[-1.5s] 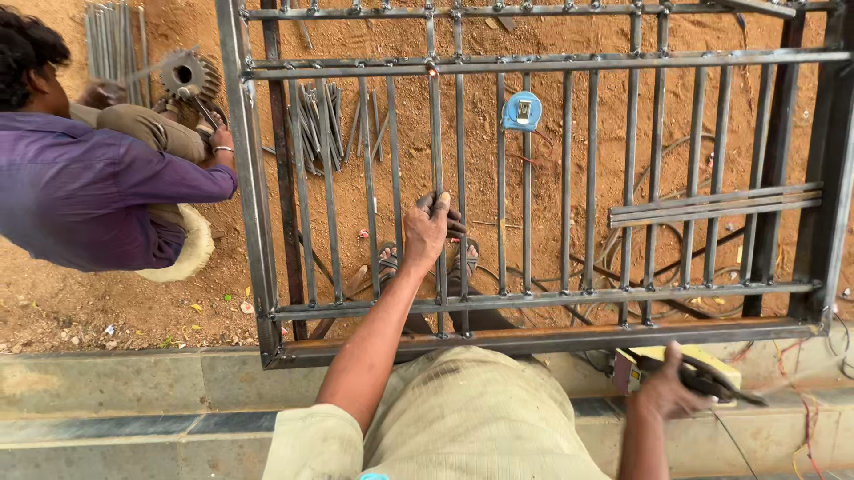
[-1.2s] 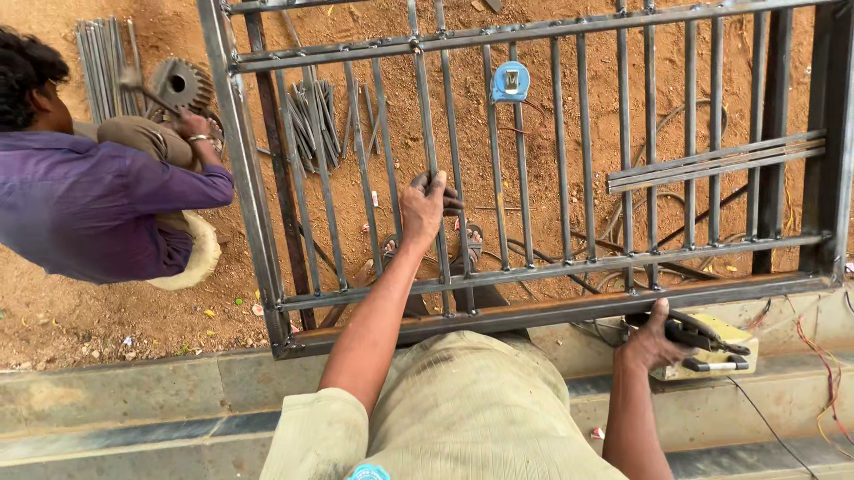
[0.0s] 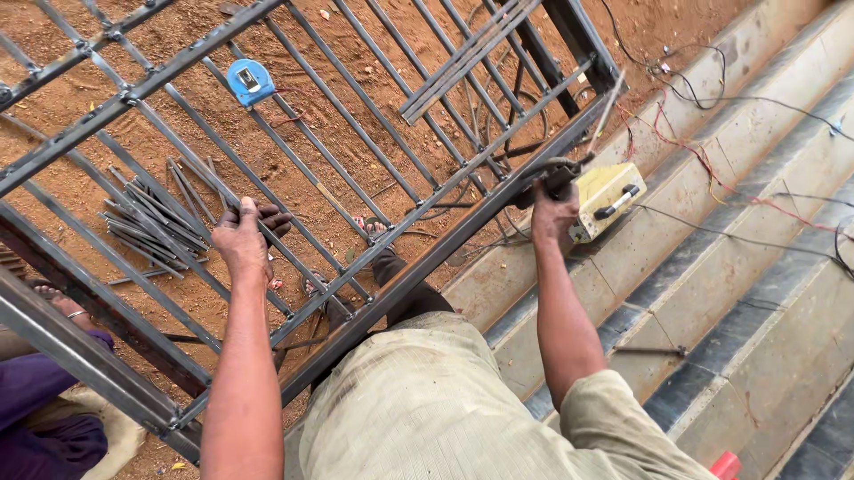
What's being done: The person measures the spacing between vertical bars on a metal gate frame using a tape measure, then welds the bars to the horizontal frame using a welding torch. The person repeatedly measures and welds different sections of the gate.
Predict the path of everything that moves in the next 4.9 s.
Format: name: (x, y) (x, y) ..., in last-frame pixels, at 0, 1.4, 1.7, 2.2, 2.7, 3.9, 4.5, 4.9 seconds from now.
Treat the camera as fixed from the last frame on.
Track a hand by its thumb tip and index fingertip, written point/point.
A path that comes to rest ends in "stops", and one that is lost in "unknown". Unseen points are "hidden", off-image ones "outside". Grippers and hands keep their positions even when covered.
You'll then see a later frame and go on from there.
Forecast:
blue tape measure: (250, 81) (227, 72) (260, 70) (385, 219) (350, 276) (369, 211) stops
black welding electrode holder: (554, 177) hidden (551, 159) stops
left hand: (246, 198)/(256, 203) (320, 278)/(303, 272) (322, 272)/(308, 267) (335, 269)/(321, 263) (298, 306)/(308, 303) (257, 336)/(265, 338) (323, 277)/(316, 283) (321, 276)/(321, 285)
right hand: (537, 181)/(554, 184) (240, 100)/(209, 43) (253, 92)/(253, 42) (381, 214)/(381, 188) (362, 284)/(345, 263) (367, 219)/(360, 213) stops

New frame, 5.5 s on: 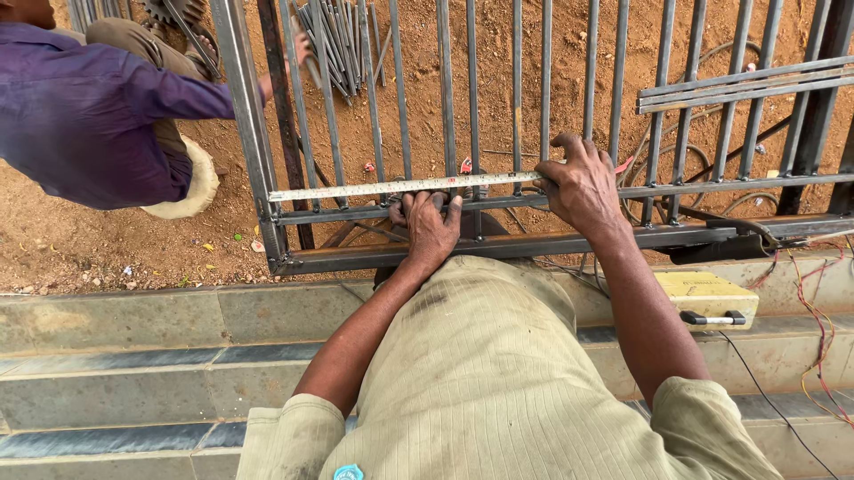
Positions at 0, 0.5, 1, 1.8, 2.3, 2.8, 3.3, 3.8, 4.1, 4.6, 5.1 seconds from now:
blue tape measure: (548, 176) (549, 177) (549, 178) (549, 178) (618, 145) (613, 73) (619, 51) (626, 51) stops
left hand: (461, 201)/(446, 206) (463, 202)/(446, 209) (462, 203)/(448, 208) (461, 205)/(447, 207) (457, 205)/(444, 205) (456, 209)/(442, 209) (457, 205)/(443, 201) (456, 210)/(446, 204) (456, 210)/(446, 205) (452, 198)/(442, 191) (463, 112)/(458, 113)
right hand: (539, 180)/(538, 172) (536, 183)/(539, 174) (536, 182)/(538, 175) (538, 185)/(539, 174) (593, 142)/(616, 117) (608, 72)/(618, 46) (585, 86)/(583, 80) (461, 196)/(467, 193) (460, 198)/(468, 194) (456, 193)/(464, 186) (464, 208)/(470, 205)

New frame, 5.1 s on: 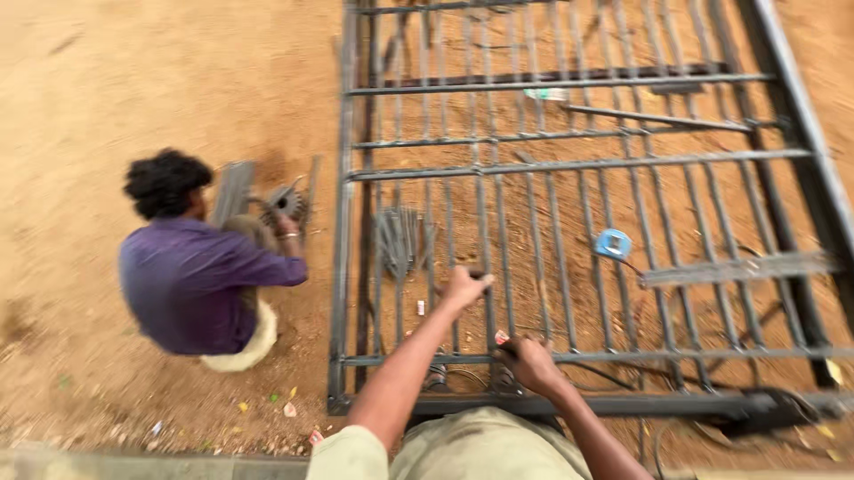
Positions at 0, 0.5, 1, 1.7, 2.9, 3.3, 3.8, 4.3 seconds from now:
black welding electrode holder: (767, 416) (767, 416) (767, 416) (767, 416) outside outside outside outside
right hand: (496, 353)/(501, 352) (498, 347)/(504, 349) (497, 352)/(502, 352) (629, 366)/(661, 367) outside outside outside outside/(569, 478)

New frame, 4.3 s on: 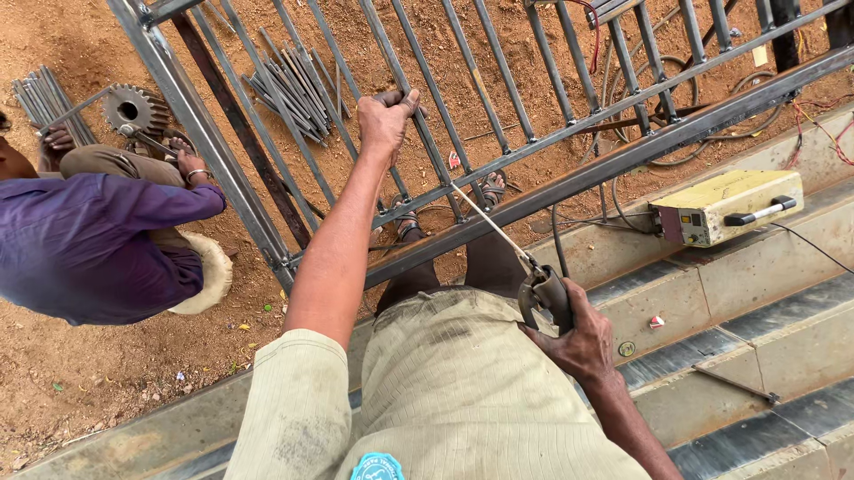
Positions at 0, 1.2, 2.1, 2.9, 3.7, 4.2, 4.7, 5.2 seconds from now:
black welding electrode holder: (548, 296) (550, 297) (550, 299) (588, 286) (812, 176) (769, 120) (741, 113) (746, 120)
left hand: (417, 96)/(415, 97) (418, 99)/(417, 100) (418, 101)/(416, 105) (417, 99)/(417, 103) (406, 94)/(406, 109) (397, 99)/(399, 110) (373, 117)/(375, 122) (371, 101)/(375, 104)
right hand: (522, 328)/(560, 277) (520, 328)/(558, 276) (520, 331)/(556, 278) (543, 304)/(591, 275) (805, 165)/(812, 166) (759, 117)/(758, 110) (715, 126)/(722, 110) (699, 134)/(708, 128)

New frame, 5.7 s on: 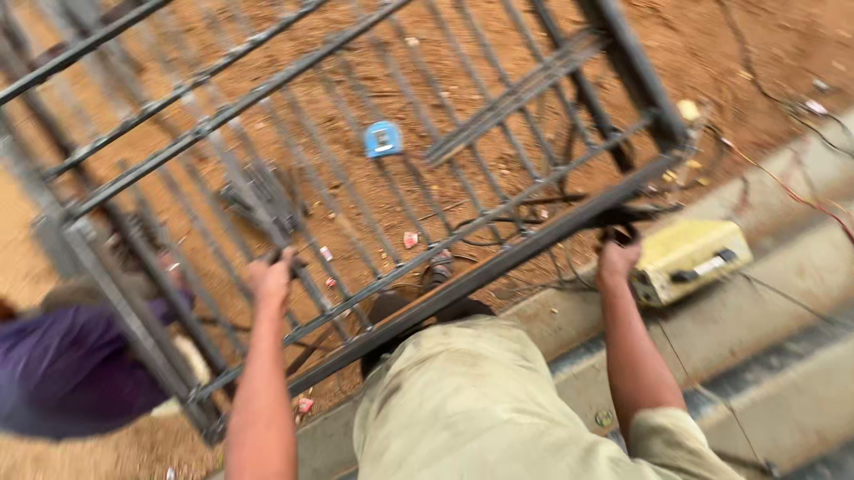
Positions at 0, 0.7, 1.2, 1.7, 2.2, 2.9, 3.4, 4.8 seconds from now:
blue tape measure: (383, 139) (383, 139) (371, 148) (460, 162) (504, 260) (405, 261) (381, 305) (383, 313)
black welding electrode holder: (624, 217) (616, 234) stops
square steel bar: hidden hidden hidden hidden (542, 102) (343, 216) (303, 230) (315, 227)
left hand: (291, 252)/(292, 253) (307, 242)/(302, 248) (297, 251)/(299, 259) (376, 194)/(357, 185) (495, 138)/(493, 116) (357, 219)/(338, 217) (306, 217)/(301, 219) (311, 211)/(304, 202)
right hand: (609, 225)/(625, 218) (472, 197)/(478, 173) (389, 180)/(363, 141) (446, 170)/(457, 148) (510, 232)/(498, 242) (388, 271)/(393, 258) (362, 306)/(363, 289) (359, 313)/(358, 283)

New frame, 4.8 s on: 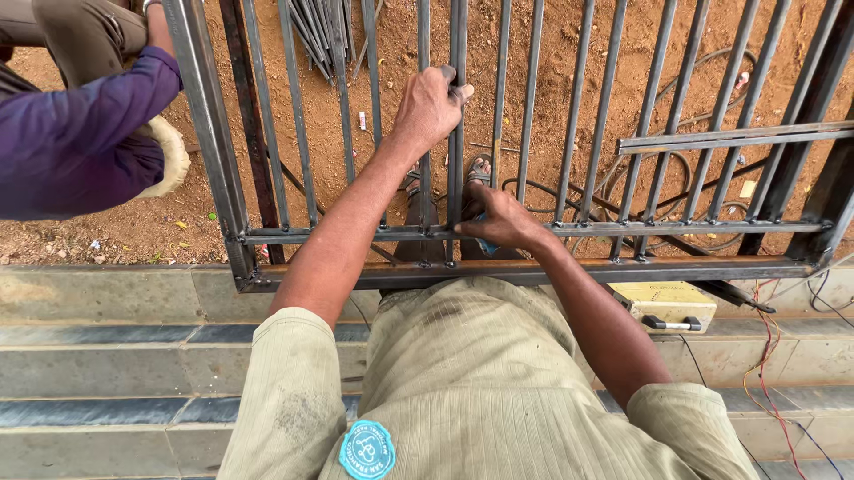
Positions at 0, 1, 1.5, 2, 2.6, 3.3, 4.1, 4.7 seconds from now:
blue tape measure: (486, 244) (481, 243) (487, 245) (484, 245) (490, 232) (558, 218) (623, 203) (609, 211)
square steel bar: (456, 113) (456, 101) (456, 105) (457, 102) (417, 64) (325, 97) (300, 96) (287, 124)
square steel bar: (741, 140) (741, 140) (741, 140) (741, 140) (741, 140) (741, 140) (693, 152) (689, 155)
left hand: (454, 91)/(449, 75) (463, 97)/(454, 91) (461, 95)/(449, 90) (460, 100)/(450, 88) (422, 70)/(420, 88) (329, 101)/(325, 82) (307, 125)/(280, 104) (414, 123)/(401, 106)
right hand: (459, 230)/(465, 198) (458, 232)/(458, 202) (459, 233)/(459, 202) (461, 233)/(464, 203) (472, 227)/(474, 192) (544, 189)/(551, 171) (653, 161)/(647, 176) (633, 170)/(632, 169)

